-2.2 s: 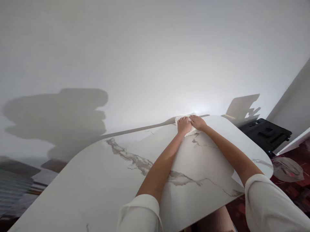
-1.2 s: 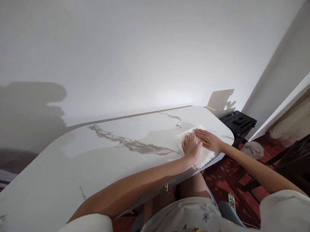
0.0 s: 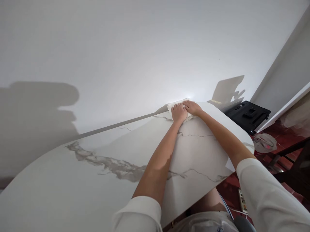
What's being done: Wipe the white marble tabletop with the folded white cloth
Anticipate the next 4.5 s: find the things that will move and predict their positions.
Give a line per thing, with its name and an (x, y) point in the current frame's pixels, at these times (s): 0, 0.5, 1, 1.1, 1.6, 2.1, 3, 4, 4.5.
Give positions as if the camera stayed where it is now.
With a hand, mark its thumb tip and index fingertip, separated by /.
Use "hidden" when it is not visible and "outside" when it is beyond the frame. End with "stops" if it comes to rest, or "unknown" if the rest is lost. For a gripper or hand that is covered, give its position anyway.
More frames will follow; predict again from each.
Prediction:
folded white cloth: (181, 111) (186, 127) (211, 155) (216, 150) (202, 117) (196, 109) (229, 140) (189, 110) (144, 124)
left hand: (183, 107)/(185, 106) (188, 124)/(189, 118) (216, 151)/(209, 136) (219, 146)/(214, 133) (203, 112)/(203, 108) (199, 106)/(199, 103) (233, 137)/(227, 127) (193, 108)/(188, 102) (137, 121)/(135, 114)
right hand: (185, 106)/(182, 104) (189, 122)/(185, 116) (215, 147)/(206, 136) (219, 143)/(210, 133) (204, 111)/(199, 107) (200, 106)/(196, 102) (232, 135)/(223, 127) (194, 107)/(190, 103) (143, 121)/(141, 115)

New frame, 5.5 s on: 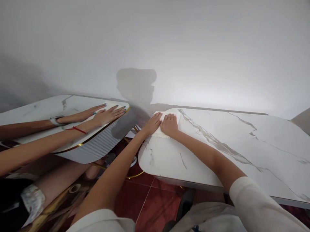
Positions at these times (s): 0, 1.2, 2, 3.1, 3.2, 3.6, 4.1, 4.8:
folded white cloth: (164, 124) (181, 115) (177, 118) (197, 121) (196, 117) (192, 111) (190, 121) (217, 155)
left hand: (160, 120)/(163, 114) (179, 111)/(182, 107) (176, 115)/(179, 111) (195, 117)/(198, 112) (194, 113)/(196, 109) (191, 107)/(194, 105) (189, 117)/(191, 113) (216, 150)/(213, 139)
right hand: (162, 122)/(165, 114) (182, 111)/(182, 106) (178, 116)/(180, 110) (198, 118)/(197, 113) (197, 114)/(196, 110) (192, 108)/(192, 107) (192, 119)/(191, 113) (221, 152)/(215, 140)

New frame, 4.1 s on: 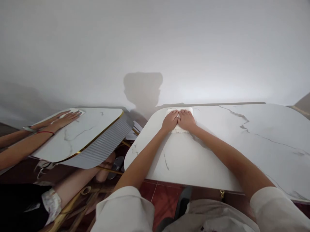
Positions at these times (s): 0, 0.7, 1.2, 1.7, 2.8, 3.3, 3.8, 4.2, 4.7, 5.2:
folded white cloth: (179, 120) (204, 154) (200, 117) (196, 109) (215, 154) (205, 114) (206, 109) (207, 125) (242, 168) (216, 115)
left hand: (177, 116)/(180, 112) (202, 149)/(200, 137) (197, 113)/(200, 110) (195, 105)/(198, 105) (211, 147)/(211, 134) (204, 111)/(207, 107) (205, 107)/(208, 102) (207, 122)/(208, 114) (241, 163)/(235, 142) (215, 109)/(218, 109)
right hand: (179, 118)/(180, 111) (206, 150)/(201, 139) (200, 114)/(198, 108) (197, 106)/(196, 103) (219, 150)/(212, 138) (207, 112)/(205, 107) (208, 107)/(206, 102) (209, 122)/(207, 115) (244, 161)/(235, 144) (216, 112)/(214, 107)

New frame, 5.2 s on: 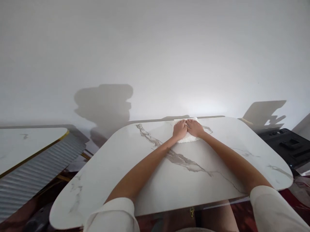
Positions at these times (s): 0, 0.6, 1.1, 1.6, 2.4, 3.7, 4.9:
folded white cloth: (186, 130) (193, 123) (194, 140) (212, 175) (192, 128) (210, 176) (205, 122)
left hand: (185, 124)/(188, 123) (193, 118)/(194, 119) (194, 133)/(195, 129) (212, 168)/(211, 154) (193, 121)/(194, 122) (210, 168)/(208, 154) (210, 116)/(208, 118)
right hand: (186, 126)/(185, 122) (194, 120)/(191, 118) (195, 134)/(193, 129) (214, 171)/(206, 157) (193, 124)/(190, 121) (212, 171)/(206, 156) (208, 119)/(204, 116)

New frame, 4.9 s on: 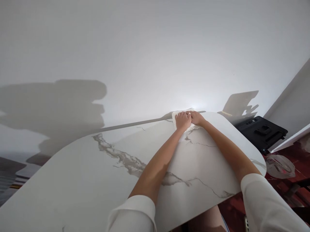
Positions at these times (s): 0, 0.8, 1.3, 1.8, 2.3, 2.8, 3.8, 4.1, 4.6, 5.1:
folded white cloth: (185, 121) (202, 140) (228, 171) (233, 139) (212, 121) (185, 121) (95, 142) (65, 166) outside (74, 185)
left hand: (189, 114)/(188, 115) (205, 133)/(203, 131) (226, 164)/(221, 149) (236, 132)/(230, 126) (213, 114)/(212, 112) (186, 116)/(186, 115) (88, 137)/(100, 131) (57, 162)/(75, 149) outside/(14, 223) (67, 177)/(83, 163)
right hand: (188, 117)/(183, 114) (203, 137)/(199, 129) (228, 167)/(219, 151) (234, 135)/(226, 128) (213, 117)/(208, 112) (186, 118)/(183, 114) (89, 139)/(96, 133) (54, 164)/(68, 150) outside (67, 184)/(72, 167)

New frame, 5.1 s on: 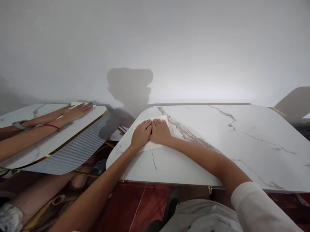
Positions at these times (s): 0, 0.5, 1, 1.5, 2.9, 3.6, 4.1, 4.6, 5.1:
folded white cloth: (152, 133) (161, 112) (162, 113) (142, 145) (170, 111) (164, 128) (163, 167) (185, 129) (183, 109)
left hand: (150, 126)/(155, 122) (160, 106)/(164, 105) (160, 108)/(164, 105) (140, 138)/(146, 131) (168, 105)/(172, 105) (162, 121)/(166, 117) (160, 157)/(163, 144) (185, 122)/(188, 119) (182, 104)/(186, 103)
right hand: (150, 130)/(151, 122) (160, 109)/(161, 104) (160, 110)/(162, 105) (140, 142)/(143, 131) (169, 107)/(170, 104) (163, 125)/(165, 117) (162, 164)/(162, 146) (185, 126)/(184, 118) (183, 106)/(183, 103)

